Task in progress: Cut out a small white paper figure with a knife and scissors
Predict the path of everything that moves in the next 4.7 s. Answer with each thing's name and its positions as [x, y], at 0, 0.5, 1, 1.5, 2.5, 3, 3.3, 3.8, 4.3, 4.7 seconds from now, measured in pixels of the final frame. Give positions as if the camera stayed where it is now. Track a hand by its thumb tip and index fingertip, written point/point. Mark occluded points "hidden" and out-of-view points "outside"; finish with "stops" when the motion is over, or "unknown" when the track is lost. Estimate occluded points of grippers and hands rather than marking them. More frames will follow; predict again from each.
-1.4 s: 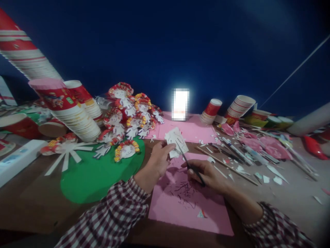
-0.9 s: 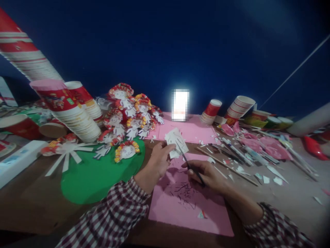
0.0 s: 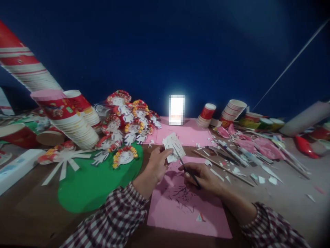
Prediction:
left hand: [174, 149]/[170, 147] [174, 150]/[172, 147] [174, 150]/[172, 147] [174, 149]/[172, 147] [178, 152]/[173, 148] stops

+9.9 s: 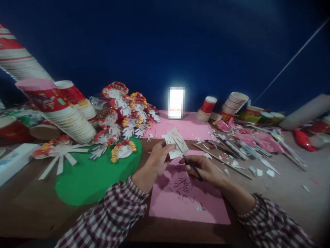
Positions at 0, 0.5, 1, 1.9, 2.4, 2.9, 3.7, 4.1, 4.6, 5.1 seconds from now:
small white paper figure: [175, 143] [176, 143] [176, 143] [176, 142] [176, 143] [176, 142] [173, 138] [174, 138] [173, 139] [170, 137]

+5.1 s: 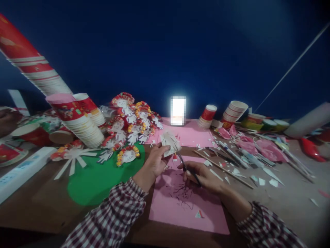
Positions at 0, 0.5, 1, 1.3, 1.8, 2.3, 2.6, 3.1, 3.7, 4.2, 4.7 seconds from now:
small white paper figure: [171, 143] [167, 141] [172, 146] [170, 145] [168, 143] [167, 141] [166, 141] [171, 144] [173, 145] [174, 146] [176, 148]
left hand: [171, 146]/[167, 142] [168, 146]/[166, 140] [171, 150]/[171, 145] [171, 148]/[170, 143] [170, 145]/[166, 142] [168, 144]/[165, 141] [168, 144]/[164, 140] [173, 147]/[171, 142] [173, 147]/[169, 144] [175, 149]/[171, 145] [178, 150]/[172, 147]

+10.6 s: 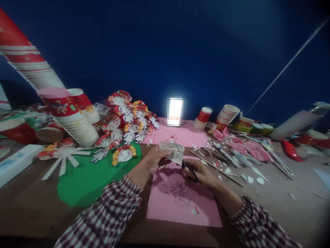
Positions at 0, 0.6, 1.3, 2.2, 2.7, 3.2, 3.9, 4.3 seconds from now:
left hand: [175, 150]/[175, 148] [177, 152]/[175, 149] [175, 153]/[174, 151] [178, 152]/[176, 150] [178, 151]/[176, 150] [180, 150]/[178, 149] [181, 151]/[177, 147] [176, 146]/[170, 141]
right hand: [185, 168]/[184, 173] [185, 169]/[183, 171] [183, 171]/[183, 174] [184, 172]/[183, 173] [183, 170]/[181, 171] [183, 167]/[180, 168] stops

